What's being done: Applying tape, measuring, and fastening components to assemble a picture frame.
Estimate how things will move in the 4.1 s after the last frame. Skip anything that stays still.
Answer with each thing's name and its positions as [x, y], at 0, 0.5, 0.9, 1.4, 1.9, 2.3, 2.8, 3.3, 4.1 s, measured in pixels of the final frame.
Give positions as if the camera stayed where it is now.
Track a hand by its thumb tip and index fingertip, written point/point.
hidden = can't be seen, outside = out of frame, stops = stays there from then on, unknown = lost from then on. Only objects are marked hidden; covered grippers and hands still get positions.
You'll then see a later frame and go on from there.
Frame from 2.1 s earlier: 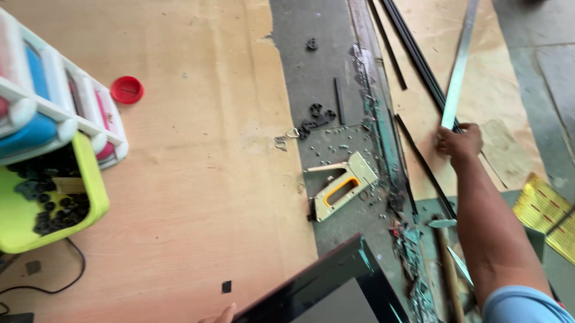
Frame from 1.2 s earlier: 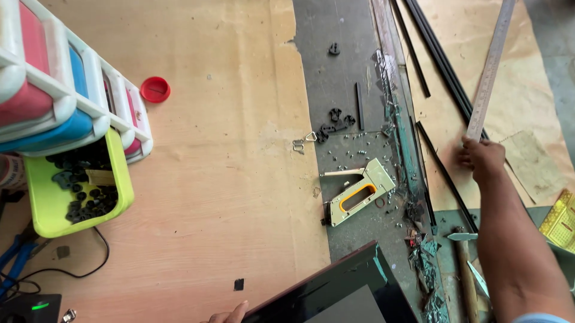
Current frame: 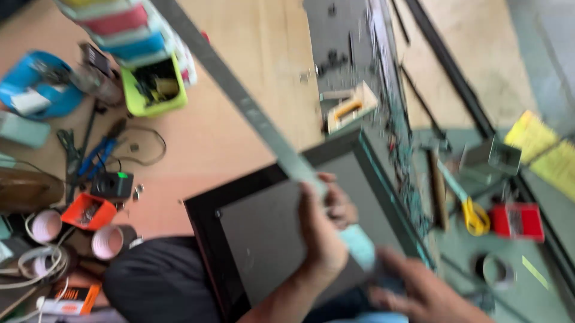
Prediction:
long steel ruler: [256, 118] [347, 196] [408, 194] [410, 212] [393, 212] [396, 220] [395, 212] [403, 224] [406, 220]
black picture frame: [292, 229] [292, 229] [315, 216] [306, 198] [314, 207] [310, 208] [314, 203] [325, 191] [320, 192]
left hand: [299, 182]/[328, 178] [250, 90]/[268, 79] [334, 127]/[326, 123] [304, 116]/[301, 116] [318, 127]/[313, 128] [341, 136]/[334, 111] [342, 136]/[333, 116] [347, 142]/[336, 119] [364, 168]/[333, 114]
right hand: [364, 297]/[357, 274] [428, 312]/[433, 289] [457, 303]/[465, 296] [469, 308]/[479, 299] [443, 282]/[438, 272] [444, 295]/[436, 284] [453, 293]/[448, 290] [441, 293]/[433, 293] [438, 279]/[435, 295]

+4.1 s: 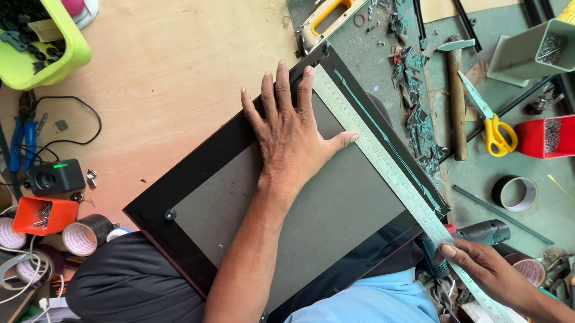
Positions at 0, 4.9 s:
long steel ruler: [411, 196] [343, 83]
black picture frame: [292, 199] [254, 165]
left hand: [356, 138]/[307, 68] [334, 94]/[326, 74]
right hand: [445, 248]/[441, 262] [302, 98]/[292, 77]

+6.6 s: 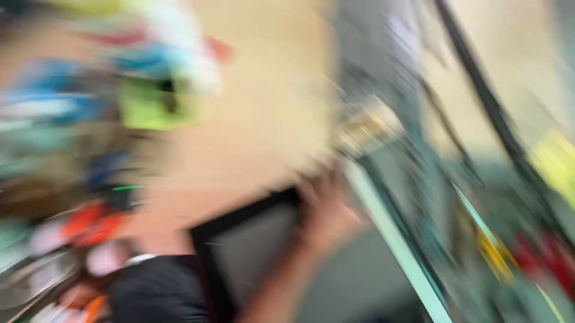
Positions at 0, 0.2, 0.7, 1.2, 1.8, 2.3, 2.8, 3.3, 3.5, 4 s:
long steel ruler: [400, 251] [451, 299] [448, 295] [440, 291] [443, 284] [437, 279] [431, 283] [412, 256] [408, 251] [406, 248]
black picture frame: [319, 274] [324, 280] [327, 271] [323, 273] [338, 271] [334, 267] [328, 267] [325, 259] stops
small metal nail: hidden hidden hidden hidden hidden [469, 254] [476, 256] [408, 233] stops
left hand: [373, 213]/[336, 159] [386, 228]/[355, 170] [381, 226]/[347, 168] [379, 229]/[346, 169] [386, 226]/[352, 167] [382, 226]/[353, 168] [379, 225]/[348, 167] [381, 224]/[346, 167] stops
right hand: [543, 211]/[548, 215] outside [569, 203]/[574, 198] [555, 198]/[547, 191] [526, 210]/[526, 207] [473, 261]/[476, 261] [480, 266]/[481, 270] [415, 242]/[418, 237] stops

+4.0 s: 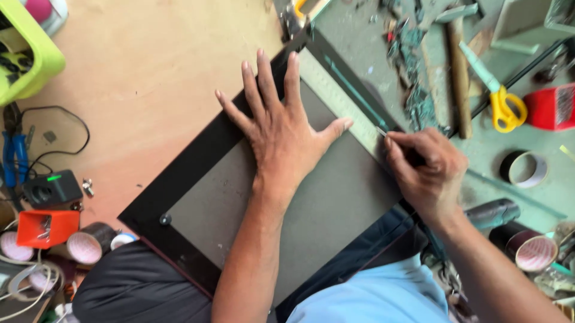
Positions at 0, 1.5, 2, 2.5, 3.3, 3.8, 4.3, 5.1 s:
long steel ruler: [383, 156] [384, 157] [384, 160] [383, 160] [390, 165] [422, 145] [246, 75] [246, 75]
black picture frame: [287, 188] [282, 188] [283, 188] [283, 190] [284, 191] [257, 198] [272, 186] [218, 166]
small metal nail: [382, 132] [384, 130] [386, 125] [384, 130] [387, 160] hidden hidden [196, 106]
left hand: [349, 125]/[288, 56] [347, 125]/[288, 56] [348, 126]/[288, 57] [347, 126]/[288, 57] [351, 127]/[291, 56] [369, 142]/[348, 72] [390, 226]/[379, 156] outside
right hand: [390, 144]/[393, 137] [389, 139]/[393, 136] [393, 134]/[397, 134] [392, 133]/[397, 132] [394, 159]/[402, 157] [470, 137]/[477, 141] [426, 105]/[429, 110] [196, 117]/[202, 115]

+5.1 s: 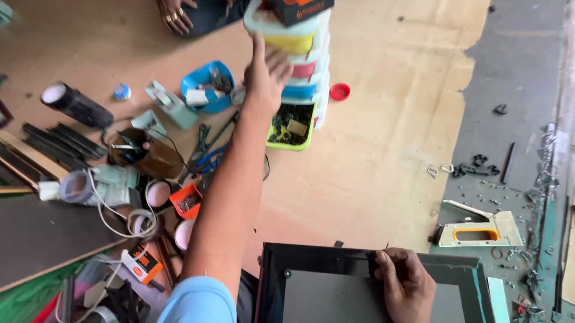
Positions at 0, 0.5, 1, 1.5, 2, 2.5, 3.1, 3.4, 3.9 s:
black picture frame: [368, 296] [368, 294] [365, 280] [365, 288] outside outside outside outside outside
yellow plastic drawer: [289, 41] [269, 61] [273, 70] stops
small metal hanger: hidden hidden hidden hidden [346, 217] [365, 278] outside outside outside
left hand: [254, 36]/[273, 44] [250, 79]/[257, 84] [270, 49]/[274, 49] [259, 49]/[259, 51] [342, 211]/[346, 209] [365, 272]/[364, 267] [462, 310]/[460, 277] [437, 287]/[408, 252] [427, 277]/[406, 246]
right hand: [382, 254]/[384, 255] [382, 254]/[384, 255] [383, 252]/[385, 252] [378, 253]/[379, 250] [394, 265]/[393, 255] [365, 287]/[373, 270] outside outside outside

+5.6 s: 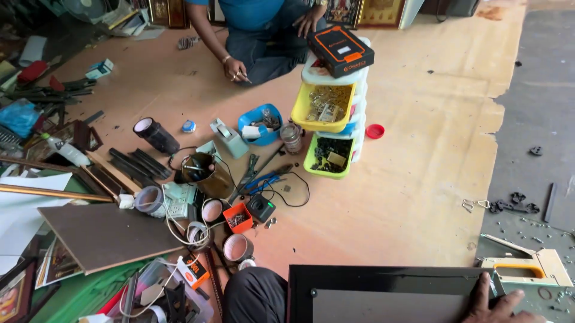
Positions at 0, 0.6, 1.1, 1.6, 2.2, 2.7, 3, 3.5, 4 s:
black picture frame: [391, 301] [391, 312] outside outside outside outside outside outside outside
left hand: [518, 309]/[525, 292] [519, 301]/[505, 270] outside outside outside outside outside outside outside
right hand: [486, 285]/[522, 294] [490, 298]/[531, 314] unknown

